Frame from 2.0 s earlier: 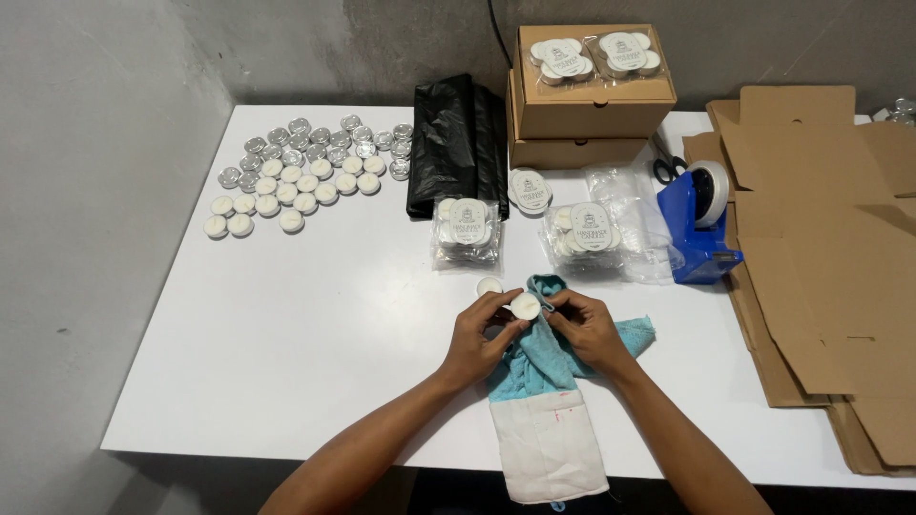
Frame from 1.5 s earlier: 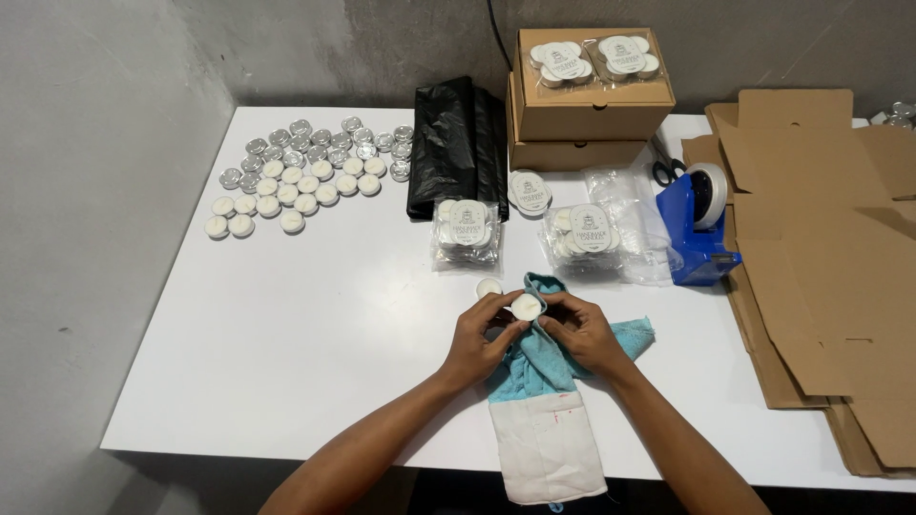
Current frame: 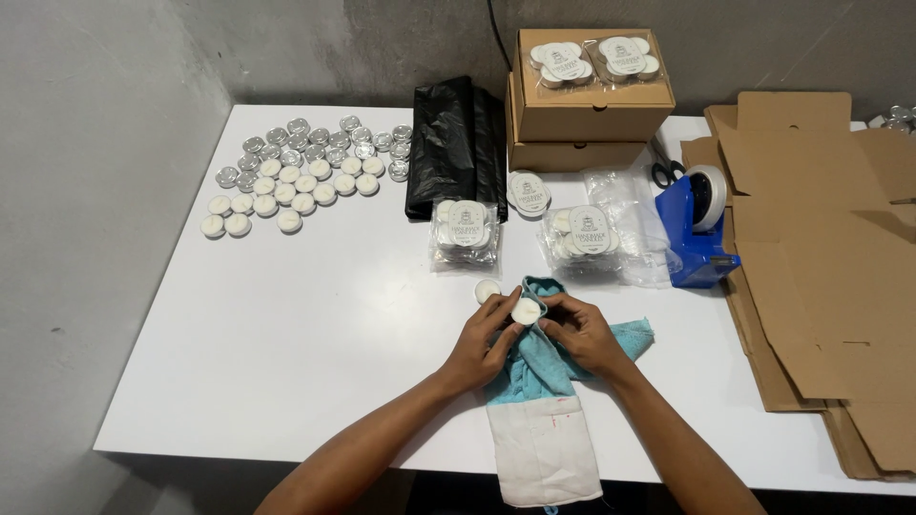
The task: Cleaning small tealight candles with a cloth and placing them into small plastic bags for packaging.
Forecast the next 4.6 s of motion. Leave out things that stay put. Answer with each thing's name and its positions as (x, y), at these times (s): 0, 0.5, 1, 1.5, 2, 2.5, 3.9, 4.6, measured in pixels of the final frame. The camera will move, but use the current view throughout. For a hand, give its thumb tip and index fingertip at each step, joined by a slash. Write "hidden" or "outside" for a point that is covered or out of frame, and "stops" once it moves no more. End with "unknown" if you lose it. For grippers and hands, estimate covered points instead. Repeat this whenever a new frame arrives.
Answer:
white tealight candle: (525, 312) (529, 305) (527, 309) (527, 311) (528, 312) (528, 309) (530, 314) (469, 283)
left hand: (516, 322)/(519, 284) (520, 319)/(518, 290) (524, 323)/(521, 290) (521, 323)/(523, 292) (518, 326)/(520, 290) (527, 325)/(522, 289) (523, 333)/(522, 297) (476, 297)/(460, 270)

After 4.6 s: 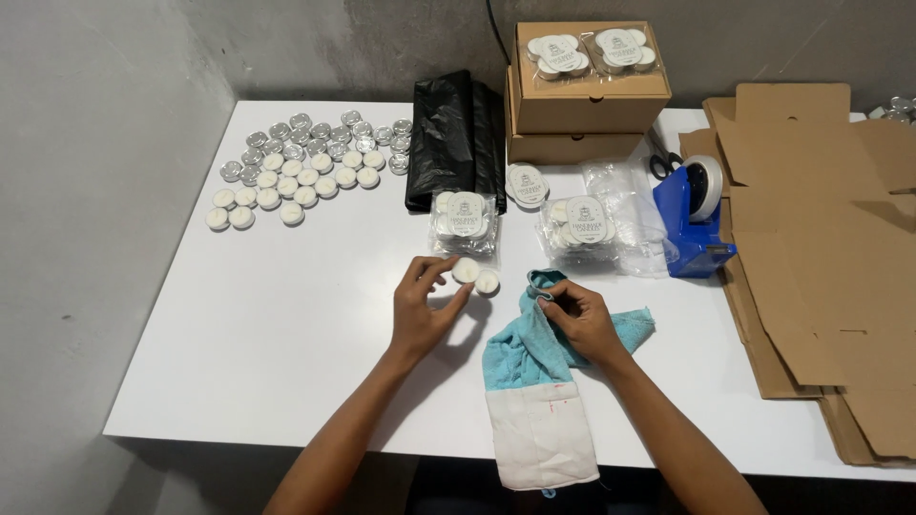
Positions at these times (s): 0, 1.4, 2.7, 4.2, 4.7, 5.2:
white tealight candle: (292, 213) (292, 213) (516, 288) stops
left hand: (472, 285)/(456, 258) (329, 239)/(302, 217) (513, 306)/(501, 271) (523, 314)/(515, 281) stops

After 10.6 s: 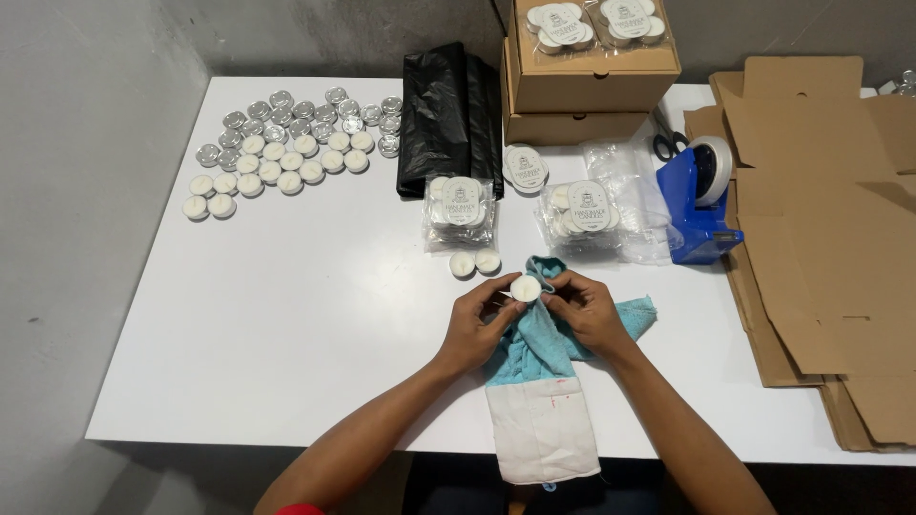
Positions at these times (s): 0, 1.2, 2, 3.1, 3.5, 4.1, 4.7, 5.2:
white tealight candle: (525, 289) (483, 293) (473, 276) stops
white tealight candle: (291, 182) (291, 182) (291, 182) (320, 236) (346, 278) (524, 275) (526, 286) (524, 289)
left hand: (522, 304)/(517, 274) (488, 309)/(468, 290) (484, 298)/(449, 275) (342, 257)/(323, 244) (354, 290)/(331, 277) (522, 293)/(512, 259) (523, 301)/(515, 266) (525, 306)/(515, 272)
right hand: (544, 295)/(542, 286) (551, 285)/(549, 283) (549, 287)/(545, 285) (546, 288)/(544, 286) (545, 289)/(543, 287) (550, 285)/(544, 265) (544, 292)/(541, 280) (544, 295)/(542, 288)

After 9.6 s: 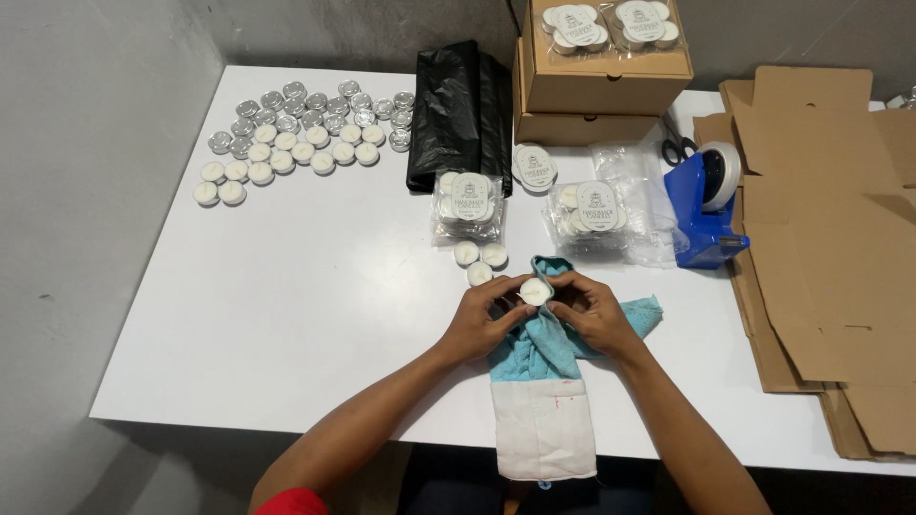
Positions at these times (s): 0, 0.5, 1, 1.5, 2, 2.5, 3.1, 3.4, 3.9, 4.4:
left hand: (532, 307)/(532, 274) (533, 310)/(530, 276) (531, 309)/(526, 275) (533, 309)/(533, 275) (532, 308)/(531, 273) (528, 302)/(520, 261) (533, 305)/(530, 272) (528, 304)/(526, 267) (527, 305)/(519, 262) (534, 305)/(530, 273)

